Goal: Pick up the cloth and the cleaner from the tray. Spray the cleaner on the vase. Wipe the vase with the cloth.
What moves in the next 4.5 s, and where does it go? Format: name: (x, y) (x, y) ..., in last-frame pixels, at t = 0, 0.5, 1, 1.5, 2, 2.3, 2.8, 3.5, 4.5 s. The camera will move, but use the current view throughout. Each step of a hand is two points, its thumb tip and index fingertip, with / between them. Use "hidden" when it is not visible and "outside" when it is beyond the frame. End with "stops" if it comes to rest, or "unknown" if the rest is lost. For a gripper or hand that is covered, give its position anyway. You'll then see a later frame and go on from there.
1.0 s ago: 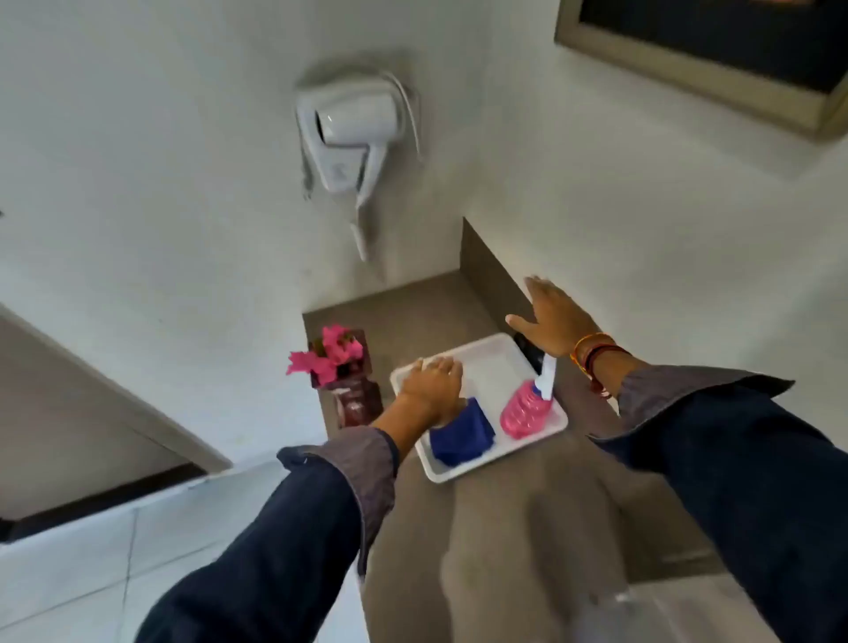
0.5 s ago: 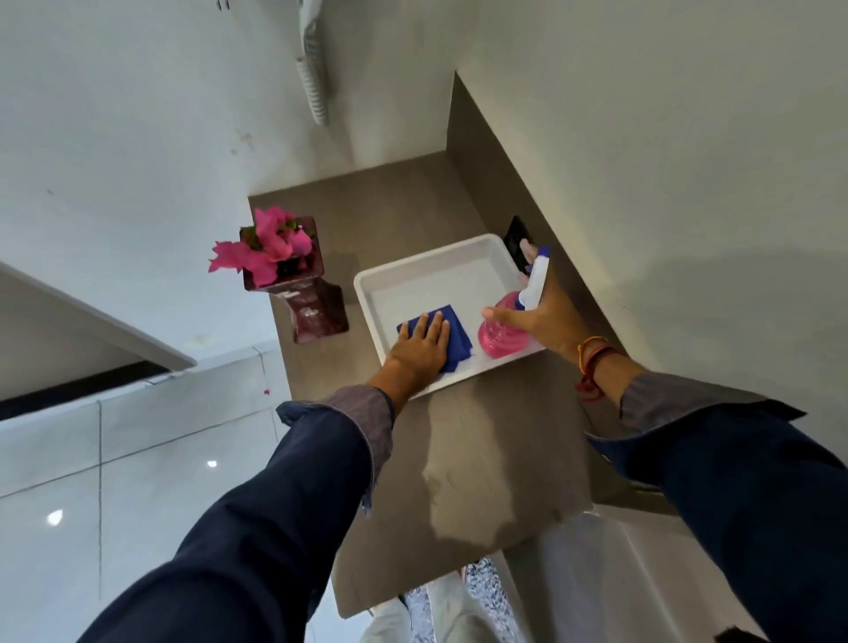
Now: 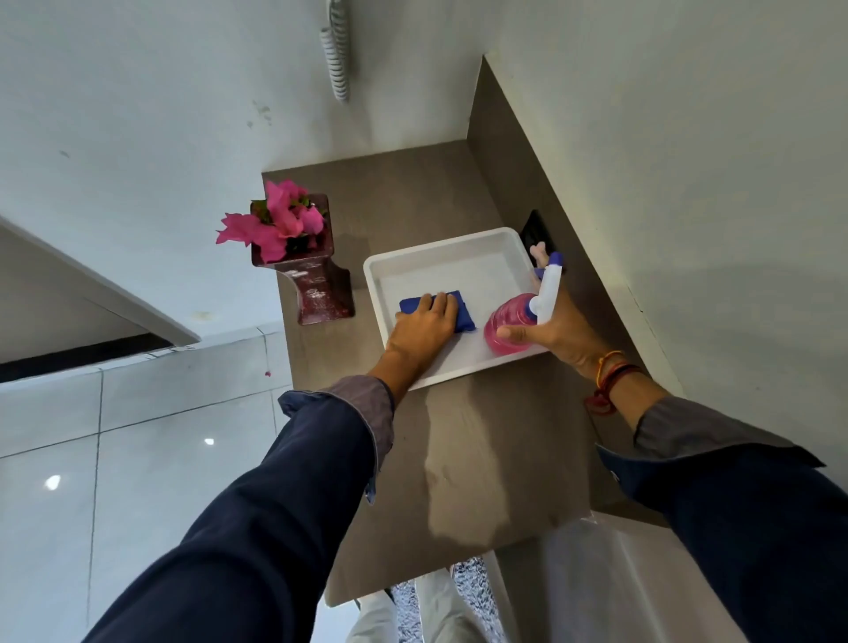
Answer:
blue cloth: (443, 312) (402, 309) (241, 367) (218, 376) (298, 346) (311, 338) (270, 326) (304, 275) (266, 311)
pink spray bottle: (519, 316) (515, 317) (344, 453) (337, 460) (480, 301) (507, 305) (482, 311) stops
left hand: (438, 326)/(441, 302) (391, 319)/(406, 285) (231, 394)/(238, 355) (217, 410)/(219, 371) (296, 373)/(297, 332) (304, 364)/(317, 324) (289, 350)/(271, 335) (341, 289)/(297, 268) (299, 319)/(280, 320)
right hand: (496, 327)/(522, 265) (500, 263)/(508, 263) (319, 343)/(330, 351) (301, 348)/(320, 365) (469, 242)/(474, 242) (513, 258)/(524, 247) (323, 271)/(348, 224) (320, 257)/(316, 184) (320, 256)/(318, 186)

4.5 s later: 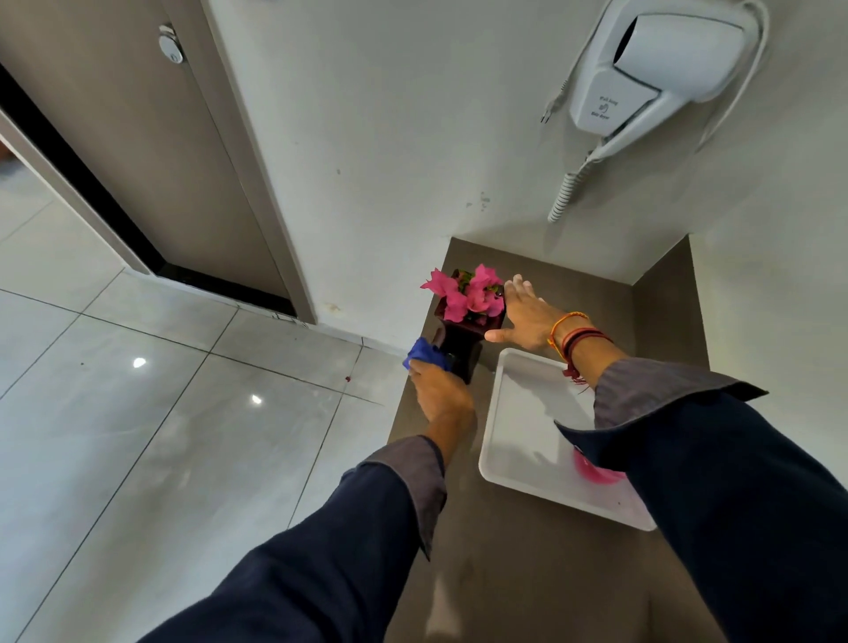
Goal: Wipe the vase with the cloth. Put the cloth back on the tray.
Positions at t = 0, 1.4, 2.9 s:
blue cloth: (425, 354) (433, 343) (533, 453)
left hand: (441, 372)/(424, 363) (436, 358)/(437, 354) (513, 437)/(509, 430)
right hand: (488, 336)/(511, 282) (488, 336)/(511, 282) (549, 451)/(553, 445)

